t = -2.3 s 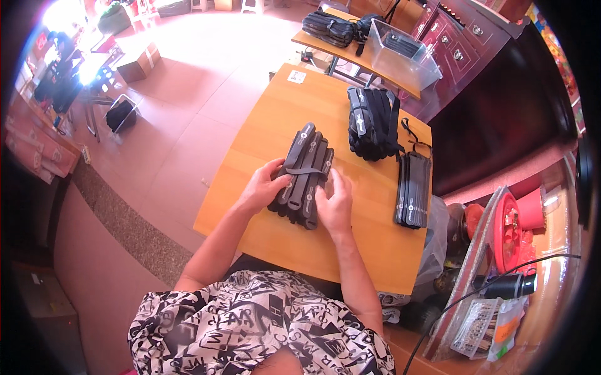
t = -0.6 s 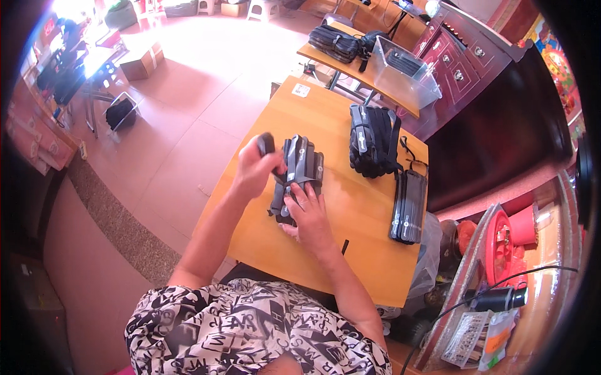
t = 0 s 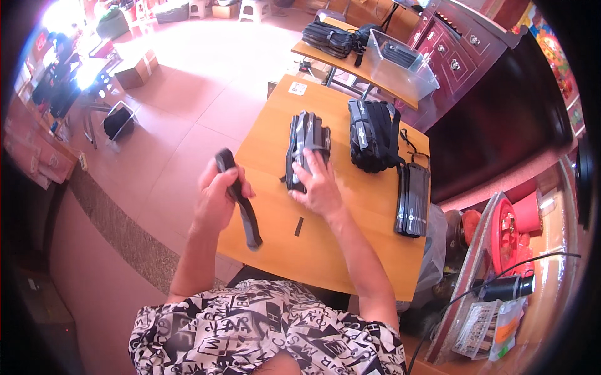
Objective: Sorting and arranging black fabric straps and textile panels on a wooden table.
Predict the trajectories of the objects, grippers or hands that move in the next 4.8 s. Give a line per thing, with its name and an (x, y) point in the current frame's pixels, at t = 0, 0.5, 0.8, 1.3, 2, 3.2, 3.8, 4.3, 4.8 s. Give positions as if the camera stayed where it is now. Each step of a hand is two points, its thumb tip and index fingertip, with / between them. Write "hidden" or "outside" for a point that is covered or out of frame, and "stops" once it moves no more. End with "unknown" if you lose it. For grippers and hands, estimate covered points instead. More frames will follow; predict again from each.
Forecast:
banded bundle of gray-black straps: (308, 150) (331, 124) stops
thin stack of black straps: (240, 199) (279, 224) (299, 241) (313, 248) (319, 252) (308, 233) (197, 166) (244, 172) (288, 163)
black strap with loop end: hidden hidden hidden hidden hidden hidden (339, 208) (356, 201) (353, 197)
left hand: (235, 172)/(235, 168) (298, 214)/(302, 197) (320, 245)/(322, 223) (328, 256)/(328, 237) (324, 261)/(326, 249) (315, 231)/(317, 231) (150, 153)/(158, 153) (243, 126)/(250, 135) (329, 138)/(319, 136)
right hand: (296, 194)/(299, 165) (321, 191)/(325, 177) (332, 234)/(332, 222) (335, 248)/(330, 235) (339, 253)/(330, 253) (324, 236)/(327, 244) (387, 229)/(386, 238) (386, 224)/(383, 230) (377, 208)/(388, 211)

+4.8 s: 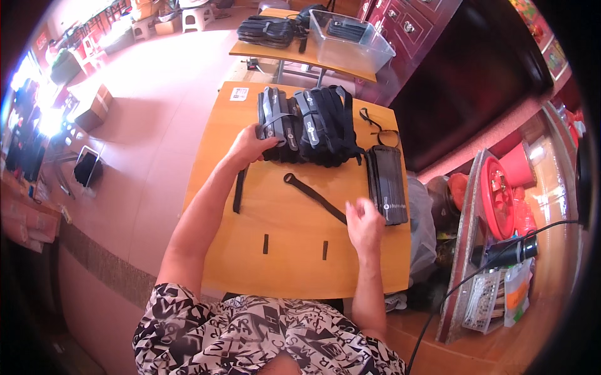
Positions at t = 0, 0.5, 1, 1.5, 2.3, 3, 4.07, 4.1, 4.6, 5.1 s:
banded bundle of gray-black straps: (277, 122) (304, 106) stops
large bundle of black straps: (326, 125) (346, 114) stops
thin stack of black straps: (241, 178) (259, 150) (251, 222) (258, 281) (257, 282) (275, 266) (128, 244) (131, 246) (188, 257) (246, 280)
black strap with loop end: (317, 198) (317, 198) (318, 197) (302, 204) stops
black strap with loop end: hidden hidden hidden hidden hidden hidden (235, 184) (234, 157) (301, 150) (298, 166)
left hand: (278, 141)/(268, 141) (300, 122)/(293, 121) (271, 195)/(273, 182) (276, 268)/(279, 245) (292, 283)/(296, 272) (288, 269)/(288, 260) (102, 228)/(107, 228) (103, 228)/(109, 227) (172, 227)/(177, 212) (256, 257)/(263, 240)
right hand: (347, 204)/(360, 204) (347, 146)/(361, 138) (315, 216)/(313, 208) (289, 254)/(290, 250) (301, 270)/(295, 270) (296, 262)/(291, 266) (315, 204)/(310, 206) (310, 181)/(306, 186) (338, 164)/(344, 170) (275, 250)/(275, 247)

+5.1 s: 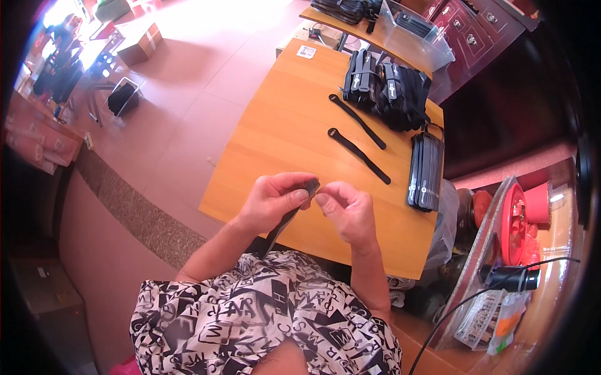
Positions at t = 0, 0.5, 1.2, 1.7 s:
thin stack of black straps: (286, 217) (305, 202) (313, 209) (236, 166)
left hand: (305, 195)/(315, 181) (313, 209)/(321, 192) (317, 218)/(326, 201) (207, 125)/(213, 126)
right hand: (323, 194)/(323, 193) (325, 206)/(321, 202) (329, 213)/(324, 218) (370, 221)/(366, 225)

